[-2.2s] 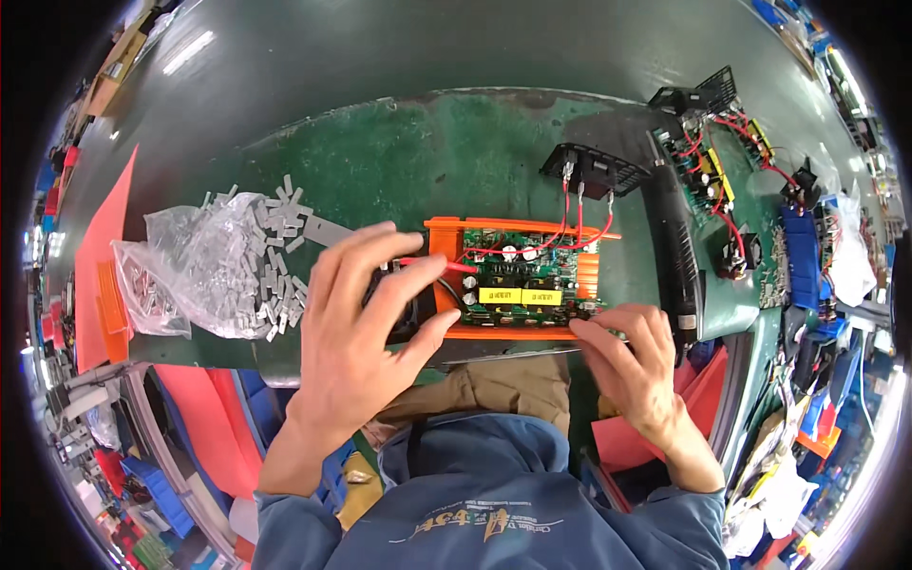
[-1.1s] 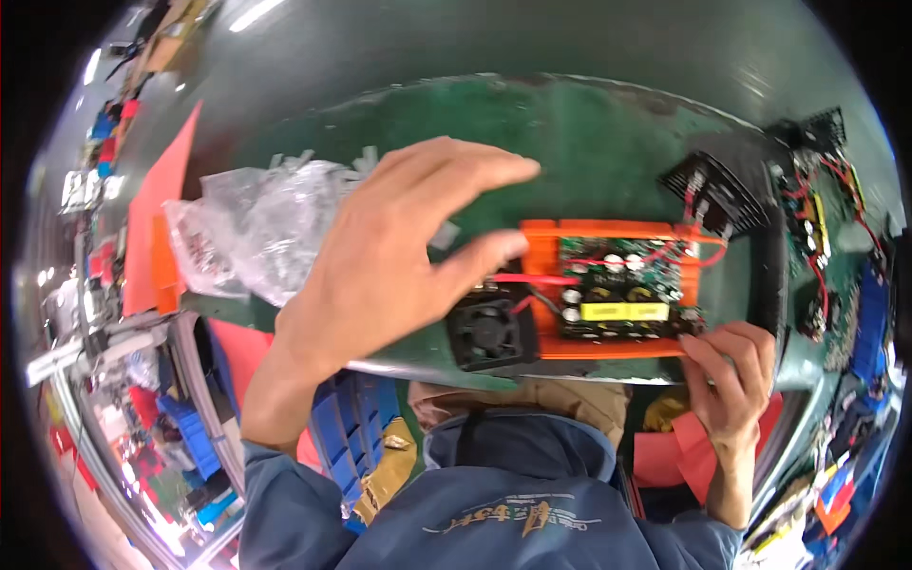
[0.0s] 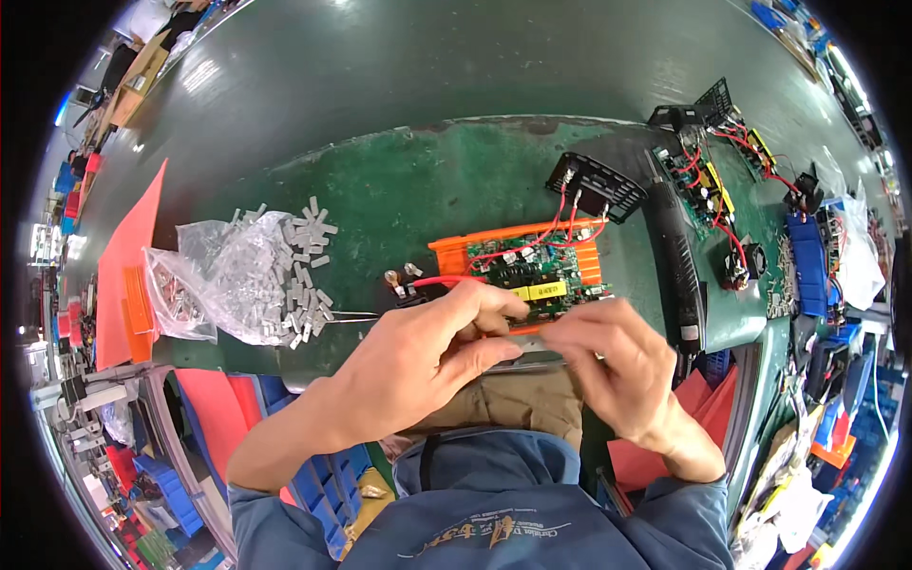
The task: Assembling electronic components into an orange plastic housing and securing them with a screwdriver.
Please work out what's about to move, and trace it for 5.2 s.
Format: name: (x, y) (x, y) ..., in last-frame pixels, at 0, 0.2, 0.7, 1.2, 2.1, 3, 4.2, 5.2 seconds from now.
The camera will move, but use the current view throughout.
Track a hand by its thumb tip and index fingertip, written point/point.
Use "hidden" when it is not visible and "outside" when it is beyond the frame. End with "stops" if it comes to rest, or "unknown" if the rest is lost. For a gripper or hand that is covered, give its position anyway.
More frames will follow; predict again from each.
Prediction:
orange housing: (520, 274) (520, 274) (520, 274) (515, 275) (529, 276) (528, 272) (515, 292) (530, 277)
green circuit board with yellow transformers: (524, 272) (524, 272) (524, 272) (521, 276) (527, 276) (531, 271) (518, 298) (529, 279)
grey insulating pad: (524, 343) (549, 317) (538, 335) (533, 323) hidden hidden hidden hidden
left hand: (504, 348)/(512, 302) (532, 330)/(534, 282) (505, 345)/(515, 318) (497, 351)/(512, 320) (497, 352)/(525, 318) (515, 342)/(525, 306) (498, 366)/(511, 334) (521, 346)/(535, 316)
right hand: (551, 354)/(544, 330) (563, 335)/(557, 309) (576, 331)/(557, 308) (582, 342)/(559, 311) (724, 336)/(724, 325) (769, 265)/(773, 276) (541, 367)/(564, 358) (568, 344)/(586, 305)

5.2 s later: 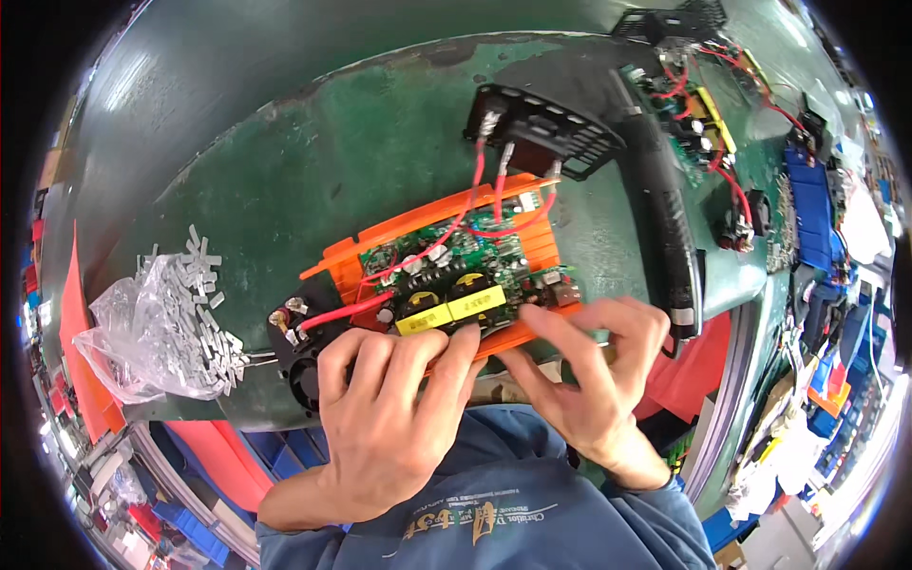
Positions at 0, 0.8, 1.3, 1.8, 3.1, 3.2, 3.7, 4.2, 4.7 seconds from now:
orange housing: (449, 275) (452, 244) (444, 256) (459, 275) (452, 272) (454, 265) (448, 253) stops
green circuit board with yellow transformers: (446, 282) (451, 252) (443, 261) (458, 274) (456, 271) (460, 262) (443, 253) hidden hidden
metal tweezers: (259, 358) (259, 358) (259, 358) (259, 358) (259, 358) (259, 358) (259, 358) (179, 380) (208, 427)
small metal clamp bar: hidden hidden hidden hidden hidden hidden hidden (232, 234) (244, 259)
left hand: (452, 368)/(461, 336) (452, 344)/(448, 332) (403, 368)/(393, 357) (419, 378)/(413, 357) (435, 376)/(431, 339) (441, 372)/(434, 345) (280, 369)/(265, 353) (199, 396)/(190, 394) (222, 418)/(220, 396)
right hand: (516, 345)/(529, 309) (767, 222)/(769, 211) (766, 210)/(769, 206) (481, 373)/(481, 370) (504, 349)/(480, 327) (517, 342)/(483, 322) (477, 340)/(441, 333) (230, 236)/(228, 220) (258, 273)/(262, 258)

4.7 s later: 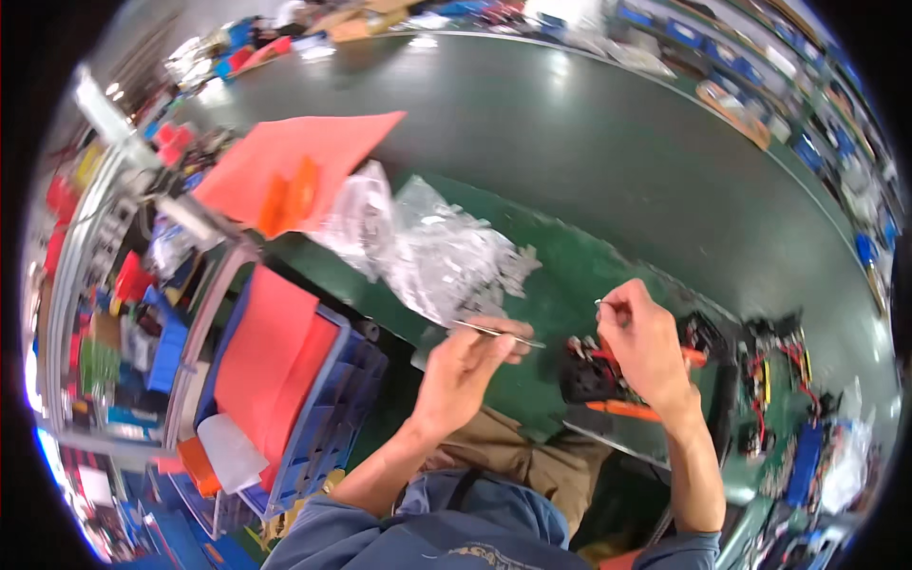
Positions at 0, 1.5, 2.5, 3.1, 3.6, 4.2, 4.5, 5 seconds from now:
metal tweezers: (496, 333) (638, 395) (651, 399) (654, 398) (658, 396) (647, 429) (638, 424) (637, 425)
black electric screwdriver: (722, 402) (722, 402) (600, 499) (621, 484) (624, 492) (665, 477) (665, 473) (617, 480)
small metal clamp bar: (600, 302) (647, 408) (656, 401) (661, 399) (663, 400) hidden hidden hidden
left hand: (501, 340)/(511, 331) (621, 400)/(622, 391) (631, 405)/(641, 392) (637, 409)/(648, 395) (638, 405)/(645, 395) (630, 408)/(641, 396) (626, 403)/(640, 392) (624, 402)/(641, 391)
right hand: (600, 313)/(608, 310) (711, 459)/(735, 450) (553, 542)/(576, 520) (621, 524)/(582, 510) (632, 525)/(575, 514) (625, 520)/(622, 497) (631, 518)/(627, 497) (598, 524)/(592, 500)

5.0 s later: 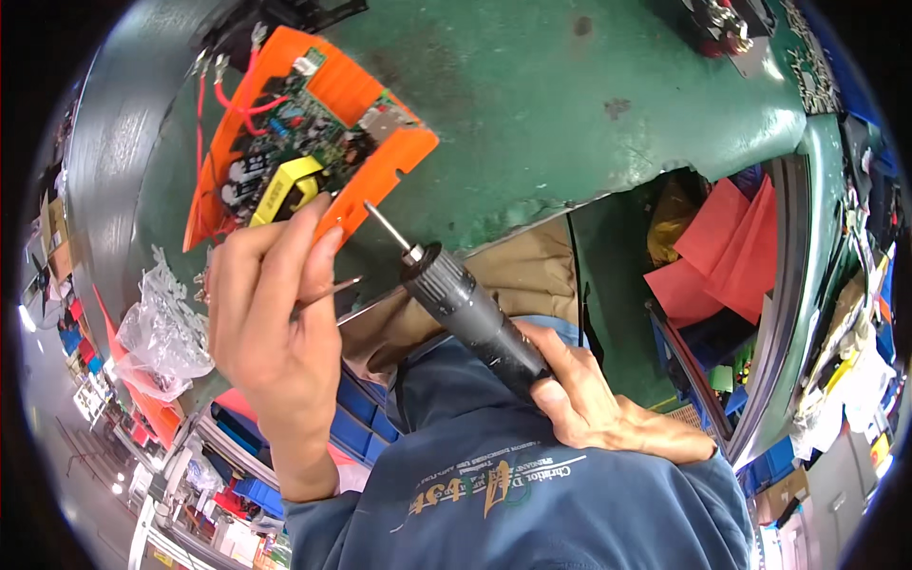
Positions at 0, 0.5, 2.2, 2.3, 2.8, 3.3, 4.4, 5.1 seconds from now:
orange housing: (302, 147) (304, 144) (281, 160) (257, 187) stops
green circuit board with yellow transformers: (292, 160) (295, 157) (283, 164) (241, 194) stops
metal tweezers: (331, 291) (341, 296) (361, 279) (328, 334) (192, 290) hidden (227, 349) (241, 284)
black electric screwdriver: (475, 316) (467, 322) (489, 327) (563, 312) (394, 42) hidden (373, 58) (557, 78)
small metal clamp bar: hidden hidden hidden hidden hidden hidden (329, 307) (264, 252)
left hand: (317, 242)/(306, 206) (335, 243)/(319, 204) (338, 250)/(327, 211) (332, 266)/(295, 245) (199, 292)/(186, 285) (232, 344)/(188, 350) (239, 369)/(231, 329) (253, 292)/(223, 300)
right hand: (520, 385)/(502, 326) (522, 376)/(502, 322) (553, 337)/(503, 337) (629, 328)/(565, 307) (552, 93)/(558, 12) (293, 277)/(253, 230) (357, 300)/(327, 281) (612, 173)/(661, 90)

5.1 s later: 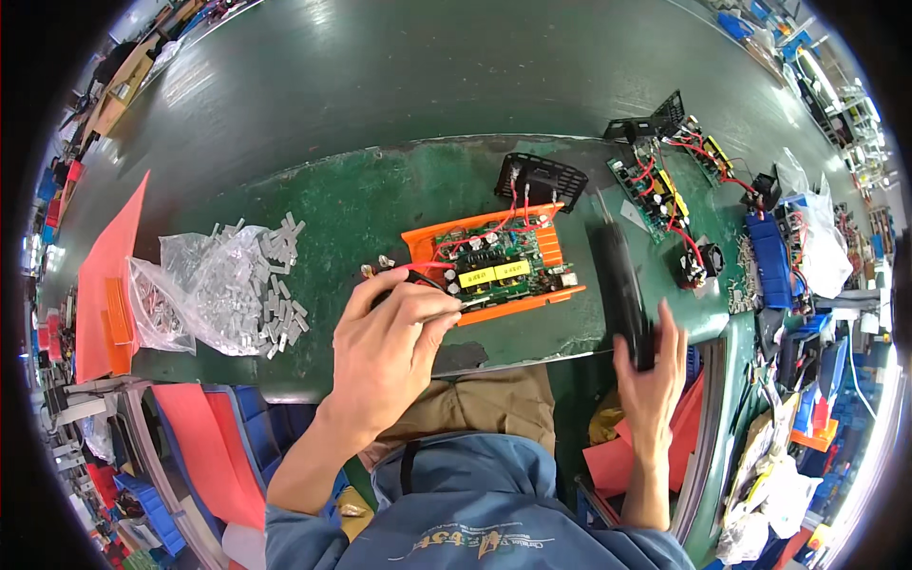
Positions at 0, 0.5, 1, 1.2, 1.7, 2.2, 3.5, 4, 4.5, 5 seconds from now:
orange housing: (492, 265) (492, 265) (492, 265) (492, 265) (492, 265) (489, 261) (503, 244) (509, 246) (497, 275) (486, 263)
green circuit board with yellow transformers: (492, 264) (492, 264) (492, 264) (492, 264) (492, 264) (493, 262) (504, 237) (511, 243) (494, 273) (478, 263)
black vented socket panel: (542, 182) (542, 182) (542, 182) (542, 182) (542, 182) (542, 182) (542, 182) (434, 288) (400, 273) (385, 272)
metal tweezers: (456, 306) (465, 304) (459, 316) (454, 317) (475, 362) (479, 374) (494, 311) (402, 325) (373, 222) (328, 291)
black electric screwdriver: (623, 289) (519, 418) (509, 416) (509, 420) (510, 427) (509, 427) (604, 226) (615, 218) stops
left hand: (446, 317)/(444, 307) (455, 316)/(457, 301) (455, 317)/(457, 303) (454, 317)/(456, 303) (448, 355)/(463, 311) (446, 350)/(465, 307) (498, 319)/(485, 314) (412, 307)/(428, 288) (399, 234)/(399, 246) (346, 298)/(334, 281)
right hand: (622, 342)/(658, 304) (507, 476)/(522, 439) (540, 445)/(510, 433) (553, 436)/(498, 442) (545, 447)/(496, 457) (551, 446)/(498, 457) (648, 273)/(666, 241) (520, 319)/(510, 292) (564, 332)/(531, 306) (572, 325)/(534, 295)

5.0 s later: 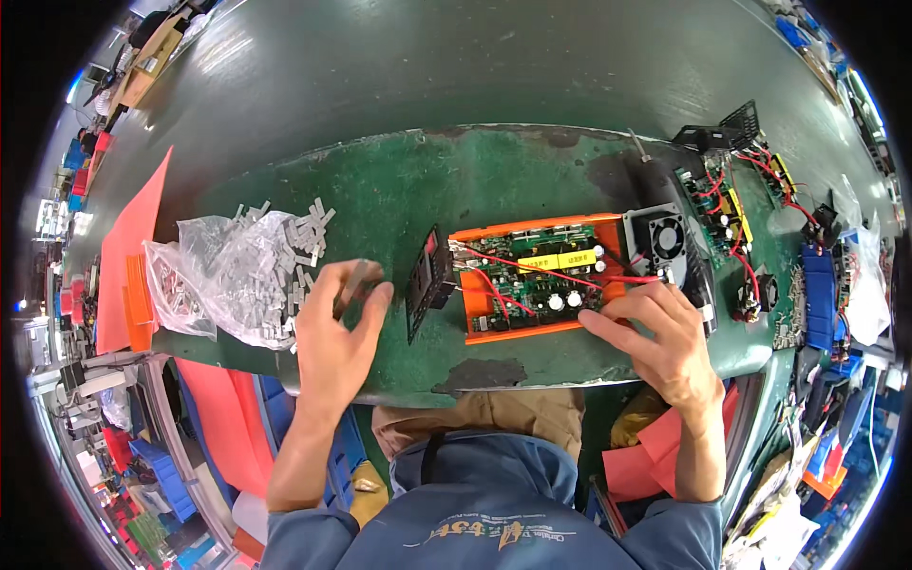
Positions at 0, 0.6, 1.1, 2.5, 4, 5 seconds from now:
orange housing: (542, 278) (548, 266) (548, 266) (557, 262) (556, 265) (545, 270)
green circuit board with yellow transformers: (534, 278) (540, 268) (540, 268) (544, 262) (550, 266) (542, 271)
metal tweezers: (365, 285) (355, 255) (374, 285) (374, 285) (374, 285) hidden
black electric screwdriver: (675, 228) (675, 228) (699, 265) (558, 429) (561, 428) (586, 432)
small metal clamp bar: hidden hidden (336, 210) (539, 304) hidden hidden
left hand: (384, 297)/(373, 278) (355, 271)/(353, 238) (329, 221)/(326, 219) (511, 309)/(513, 302) (503, 335)/(529, 313) (445, 248)/(448, 231)
right hand: (623, 353)/(589, 318) (647, 331)/(641, 317) (702, 324)/(717, 305) (531, 484)/(558, 442) (603, 458)/(542, 452) (616, 457)/(576, 445)

